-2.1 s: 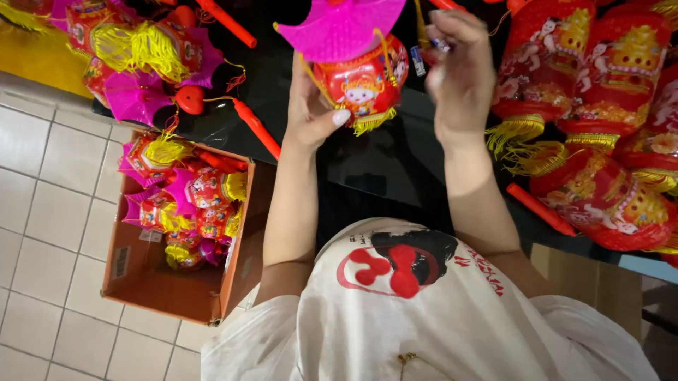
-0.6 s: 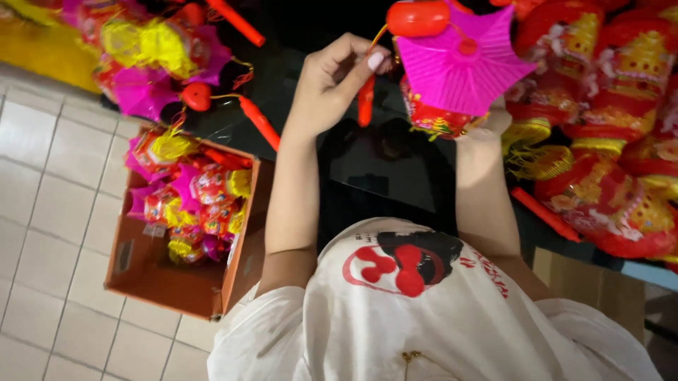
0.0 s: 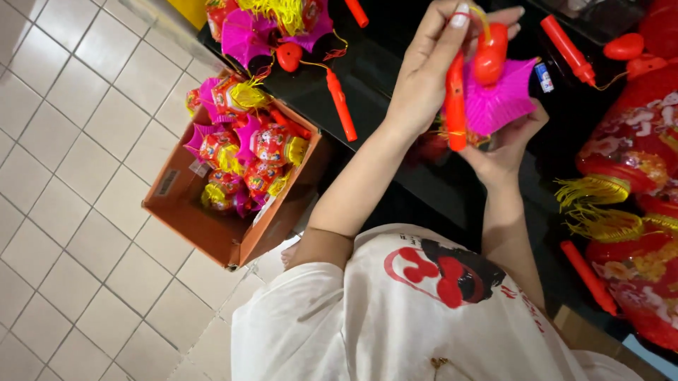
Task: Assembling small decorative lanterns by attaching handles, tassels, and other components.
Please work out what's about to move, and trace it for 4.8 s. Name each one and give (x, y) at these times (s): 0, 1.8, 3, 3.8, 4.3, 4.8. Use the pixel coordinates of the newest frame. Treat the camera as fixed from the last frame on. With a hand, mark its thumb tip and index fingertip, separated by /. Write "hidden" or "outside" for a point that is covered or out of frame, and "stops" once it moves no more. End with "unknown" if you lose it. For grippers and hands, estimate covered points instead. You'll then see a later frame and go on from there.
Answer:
small red lantern with magenta roof and red handle: (485, 101) (463, 150) (468, 103) (459, 115) (450, 99) (492, 112)
left hand: (462, 21)/(477, 26) (495, 75)/(507, 84) (480, 48)/(493, 45) (490, 81)/(486, 57) (482, 85)/(479, 68) (471, 179)/(466, 75)
right hand: (452, 137)/(520, 105) (527, 91)/(531, 96) (489, 107)/(509, 94) (540, 71)/(562, 40) unknown

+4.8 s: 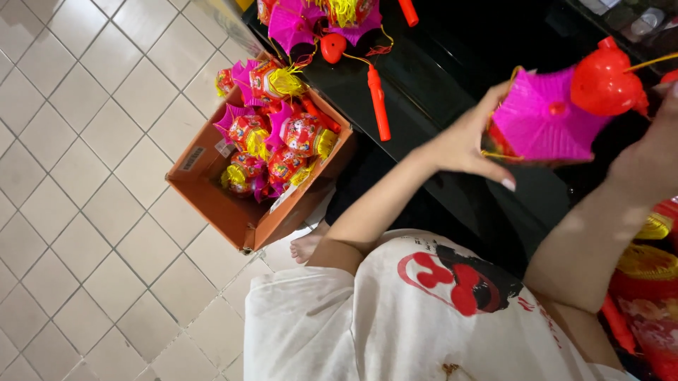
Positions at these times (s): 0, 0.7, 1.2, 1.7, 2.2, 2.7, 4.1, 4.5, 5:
small red lantern with magenta roof and red handle: (542, 122) (532, 138) (503, 102) (518, 113) (531, 116) (553, 113) (515, 111) (528, 112) (539, 109)
left hand: (511, 189)/(522, 80) (511, 189)/(518, 109) (497, 143)/(483, 94) (506, 154)/(497, 101) (503, 158)/(512, 119) (494, 131)/(503, 101) (487, 140)/(479, 101) (478, 130)/(485, 129) (466, 125)/(478, 120)
right hand: outside/(655, 93) (657, 113)/(673, 83) (599, 119)/(600, 118) (517, 143)/(538, 132) (523, 145)/(547, 120) (536, 137)/(571, 117) (488, 141)/(563, 103) (502, 137)/(578, 109) (511, 135)/(588, 112)

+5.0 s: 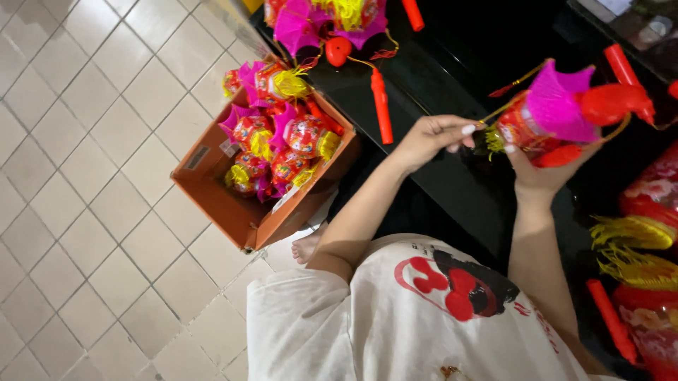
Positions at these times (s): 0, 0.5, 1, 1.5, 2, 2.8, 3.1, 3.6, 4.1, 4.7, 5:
small red lantern with magenta roof and red handle: (542, 116) (516, 107) (519, 112) (504, 128) (515, 101) (500, 83) (505, 81) (516, 69) (514, 74) (485, 81) (473, 99)
left hand: (470, 130)/(481, 125) (430, 93)/(439, 83) (468, 91)/(477, 88) (480, 100)/(489, 54) (449, 108)/(448, 66) (469, 84)/(462, 66) (495, 86)/(483, 69) (484, 78)/(484, 76) (498, 99)/(487, 42) (456, 101)/(474, 78) (451, 111)/(460, 87)
right hand: (514, 142)/(592, 120) (502, 140)/(532, 102) (508, 148)/(552, 100) (501, 163)/(526, 111) (498, 135)/(536, 94) (475, 119)/(548, 68) (484, 117)/(550, 65) (503, 97)/(585, 50) (495, 112)/(557, 60) (550, 87)/(566, 68) (537, 104)/(547, 92)

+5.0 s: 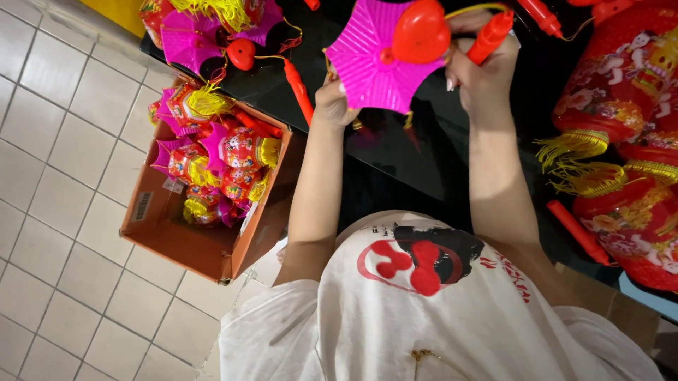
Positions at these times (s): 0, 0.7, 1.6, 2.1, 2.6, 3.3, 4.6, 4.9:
small red lantern with magenta roof and red handle: (381, 61) (410, 37) (488, 56) (489, 56) (452, 30) (462, 25) (483, 28) (446, 40)
left hand: (367, 79)/(367, 52) (392, 71)/(373, 30) (386, 54)/(396, 32) (430, 57)/(431, 16) (433, 76)/(429, 66) (429, 86)/(442, 66) (411, 78)/(412, 26) (432, 103)/outside
right hand: (441, 48)/(445, 34) (420, 82)/(447, 12) (455, 65)/(472, 18) (468, 52)/(480, 5) (477, 41)/(484, 7) (507, 28)/outside (508, 49)/outside (465, 65)/(486, 12)

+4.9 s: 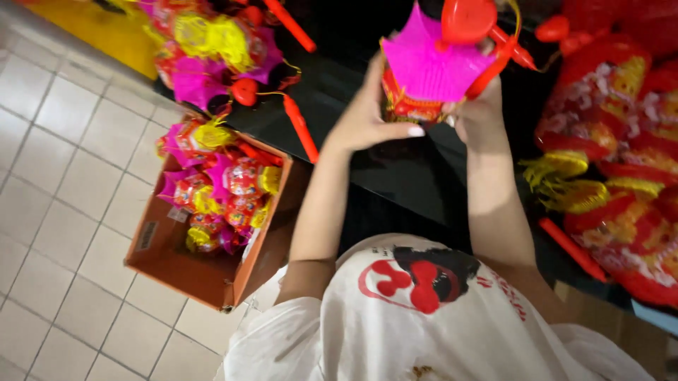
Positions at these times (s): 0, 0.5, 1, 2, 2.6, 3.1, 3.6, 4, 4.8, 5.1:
small red lantern with magenta roof and red handle: (429, 76) (373, 64) (361, 68) (368, 71) (369, 72) (372, 72) stops
left hand: (420, 131)/(389, 41) (389, 95)/(358, 61) (379, 90)/(349, 65) (385, 97)/(355, 68) (384, 98)/(357, 73) (388, 99)/(359, 68) (388, 99)/(360, 70) (389, 101)/(361, 73) (387, 100)/(361, 76) (391, 106)/(361, 73)
right hand: (447, 97)/(463, 51) (440, 78)/(435, 68) (457, 73)/(428, 74) (448, 81)/(429, 79) (440, 90)/(423, 97) (444, 92)/(426, 95) (441, 85)/(424, 84) (443, 87)/(427, 90) (447, 85)/(429, 92) (445, 87)/(426, 87)

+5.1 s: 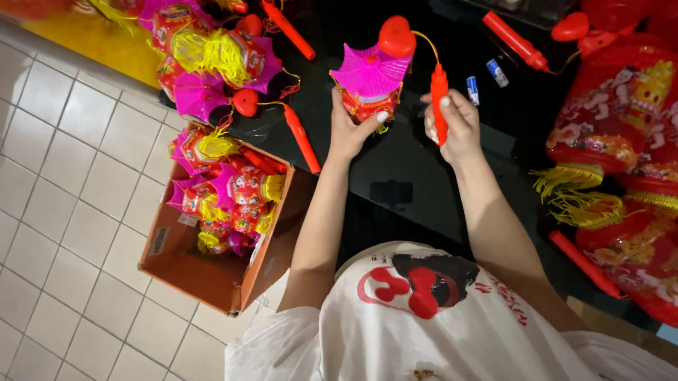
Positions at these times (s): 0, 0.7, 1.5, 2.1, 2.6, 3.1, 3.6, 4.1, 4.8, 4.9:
small red lantern with magenta roof and red handle: (371, 87) (375, 85) (375, 83) (374, 90) (372, 103) (379, 145) (383, 163) (383, 116) (393, 104) (405, 103)
left hand: (388, 117)/(358, 83) (391, 115)/(356, 80) (387, 113)/(356, 79) (385, 118)/(359, 85) (372, 123)/(366, 96) (374, 162)/(365, 99) (380, 182)/(377, 136) (354, 134)/(387, 113) (410, 125)/(399, 106) (394, 130)/(377, 96)
right hand: (444, 97)/(425, 96) (450, 98)/(427, 97) (445, 96)/(425, 100) (440, 97)/(428, 95) (447, 101)/(423, 111) (451, 147)/(431, 143) (437, 173)/(425, 166) (456, 116)/(431, 105) (431, 115)/(424, 99) (443, 112)/(432, 100)

